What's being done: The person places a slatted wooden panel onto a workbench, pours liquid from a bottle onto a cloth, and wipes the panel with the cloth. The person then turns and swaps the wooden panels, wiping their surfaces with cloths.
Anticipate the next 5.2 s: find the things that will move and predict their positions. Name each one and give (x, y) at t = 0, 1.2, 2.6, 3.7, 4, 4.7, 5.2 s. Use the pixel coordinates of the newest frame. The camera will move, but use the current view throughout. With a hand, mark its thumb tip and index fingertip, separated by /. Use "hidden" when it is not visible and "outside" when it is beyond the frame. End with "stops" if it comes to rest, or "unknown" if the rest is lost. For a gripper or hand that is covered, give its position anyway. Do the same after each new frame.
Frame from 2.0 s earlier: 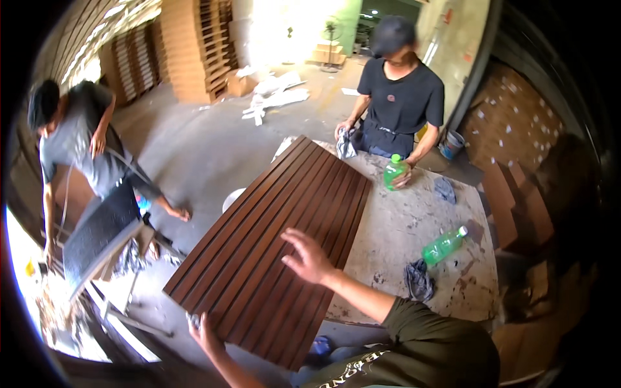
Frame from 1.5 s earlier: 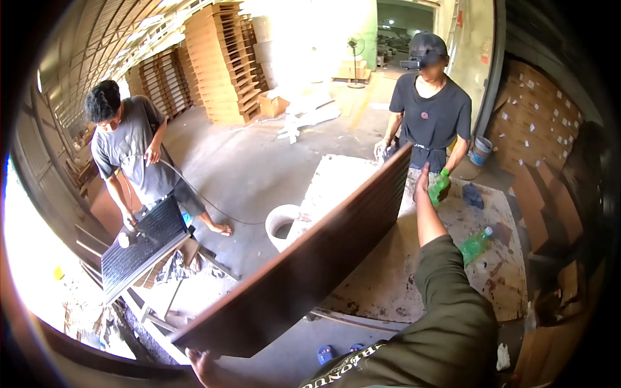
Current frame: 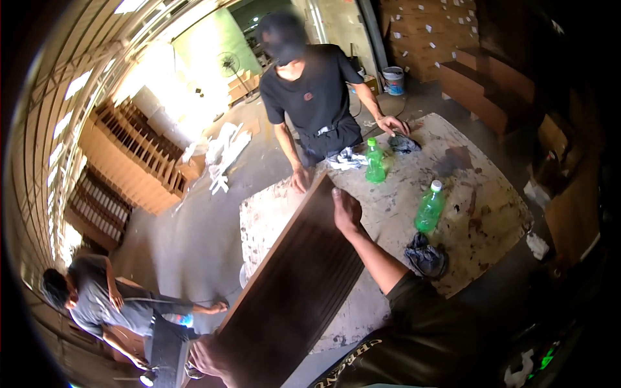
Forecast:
slatted brown wooden panel: (289, 286) (274, 344) (183, 302) (342, 202) (438, 169) (576, 200) (573, 187)
small light grey rag: (193, 367) (198, 387) hidden hidden hidden hidden hidden
left hand: (197, 340)/(198, 342) (217, 367)/(218, 374) unknown
right hand: (335, 188)/(335, 194) (269, 330)/(262, 301) (335, 297)/(346, 268) (499, 265)/(469, 219) (545, 280)/(528, 236) unknown

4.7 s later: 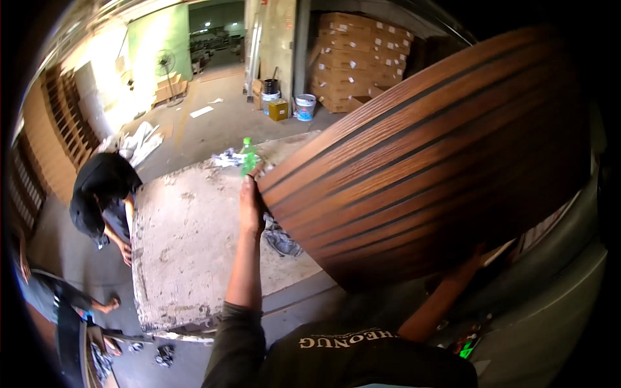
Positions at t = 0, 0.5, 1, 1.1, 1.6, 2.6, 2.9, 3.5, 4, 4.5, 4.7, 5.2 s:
slatted brown wooden panel: (427, 170) (445, 181) (356, 185) (348, 189) (328, 196) (340, 189) stops
small light grey rag: hidden hidden hidden hidden (338, 304) (369, 206) (367, 219) (388, 205) (393, 215) (364, 212) (356, 213) (350, 216)
green plastic bottle with white cap: (287, 194) (287, 194) (287, 194) (287, 194) (287, 194) (279, 203) (292, 198) (341, 232) (330, 241) (297, 247) (284, 206) (292, 199)
left hand: (246, 180)/(260, 171) (355, 280)/(355, 281) (337, 271)/(336, 280) (337, 272)/(335, 282) (347, 280)/(340, 295) (287, 213)/(268, 204) (300, 208)/(279, 204) (343, 241)/(339, 223) (326, 254)/(326, 234) (303, 251)/(281, 240) (294, 212)/(273, 209) (303, 223)/(284, 216)
right hand: (485, 243)/(471, 230) (495, 215)/(501, 219) (392, 164)/(399, 169) (381, 164)/(388, 170) (359, 168)/(360, 165) (372, 226)/(365, 212) (355, 213)/(362, 191) (390, 206)/(384, 190) (393, 215)/(392, 198) (362, 210)/(360, 195) (355, 216)/(351, 200) (345, 220)/(345, 211)

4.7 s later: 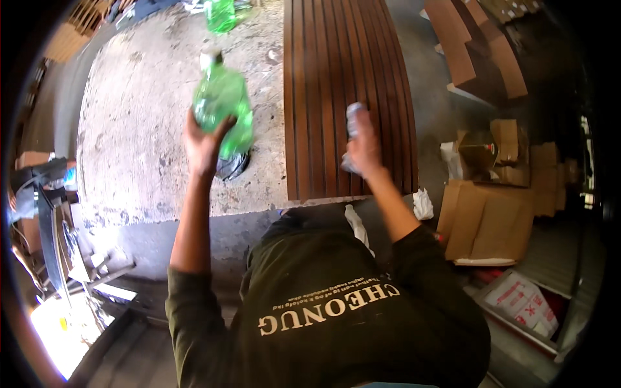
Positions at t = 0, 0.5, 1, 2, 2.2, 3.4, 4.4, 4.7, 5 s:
slatted brown wooden panel: (347, 87) (347, 87) (347, 87) (347, 87) (347, 87) (347, 87) (358, 106) (369, 98) (367, 93)
small light grey rag: (353, 136) (338, 138) (286, 165) (357, 151) (364, 126) (318, 192) (412, 162) (393, 181) (392, 129)
green plastic bottle with white cap: (222, 105) (246, 91) stops
left hand: (234, 120)/(210, 103) (256, 130)/(227, 113) (262, 168)/(262, 158) (289, 152)/(285, 140) (287, 153)/(284, 140) (287, 152)/(283, 137) (283, 151)/(274, 136) (262, 165)/(259, 154) (259, 166)/(255, 156)
right hand: (350, 139)/(356, 114) (330, 140)/(338, 127) (290, 166)/(286, 152) (349, 155)/(348, 130) (350, 120)/(355, 100) (306, 194)/(310, 190) (409, 154)/(416, 151) (385, 178)/(391, 173) (380, 126)/(387, 119)

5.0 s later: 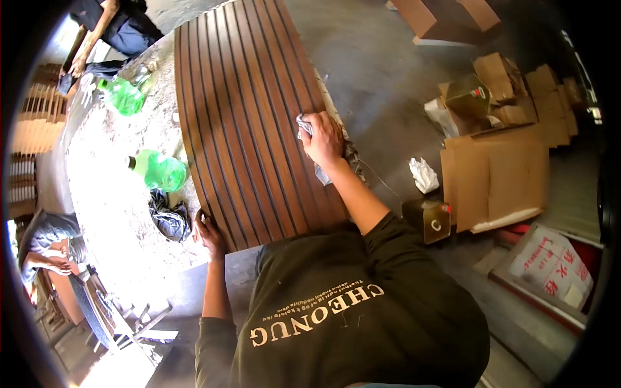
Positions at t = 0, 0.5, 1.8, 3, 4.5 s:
slatted brown wooden panel: (254, 121) (203, 114) stops
small light grey rag: (312, 138) (272, 117) (294, 207) (251, 195) (251, 195)
large dark grey cloth: (171, 216) (171, 216) (171, 216) (171, 216) (97, 236)
left hand: (206, 218)/(202, 209) (212, 224)/(208, 219) (222, 215)/(215, 208) (251, 291)/(250, 288) (173, 308)/(175, 306)
right hand: (304, 137)/(308, 127) (260, 119)/(250, 99) (299, 200)/(286, 182) (202, 200)/(187, 186) (101, 216)/(99, 208)

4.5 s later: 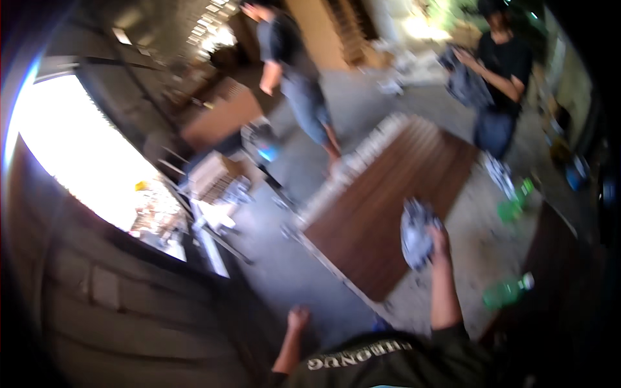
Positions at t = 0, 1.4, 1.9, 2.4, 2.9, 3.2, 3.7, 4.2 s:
large dark grey cloth: (417, 233) (388, 200) (433, 135) (351, 202) (354, 217) (408, 159) (426, 135) (334, 207)
left hand: (309, 307)/(309, 307) (338, 222)/(337, 208) (335, 227)/(335, 214) (318, 201)/(320, 198) (338, 222)/(340, 208) (332, 230)/(329, 213) (329, 231)/(327, 217) (310, 205)/(304, 195)
right hand: (429, 227)/(426, 215) (377, 222)/(374, 203) (422, 126)/(437, 122) (333, 224)/(344, 208) (346, 234)/(360, 216) (397, 168)/(409, 156) (417, 140)/(426, 130) (324, 233)/(332, 212)

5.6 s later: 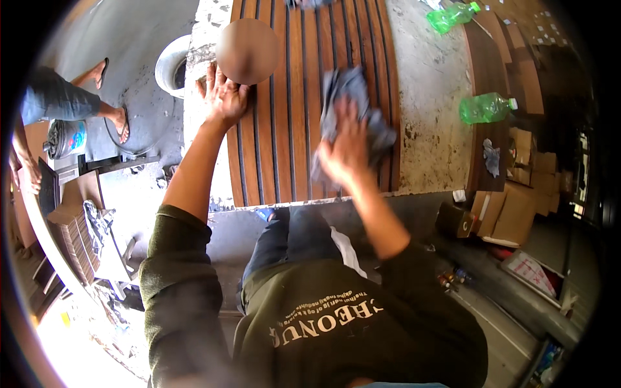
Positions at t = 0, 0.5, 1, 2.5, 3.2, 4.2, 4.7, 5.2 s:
large dark grey cloth: (351, 124) (375, 83) (395, 98) (334, 62) outside (326, 42) (284, 74) (268, 133)
left hand: (249, 79)/(239, 54) (257, 82)/(242, 56) (253, 82)/(239, 57) (249, 88)/(232, 63) (251, 97)/(231, 76) (253, 147)/(226, 128) (247, 147)/(225, 131) (238, 155)/(222, 140)
right hand: (322, 138)/(337, 104) (358, 86)/(377, 62) (387, 99)/(402, 79) (306, 65)/(325, 34) outside (312, 48)/(316, 22) (277, 89)/(265, 58) (269, 160)/(246, 132)

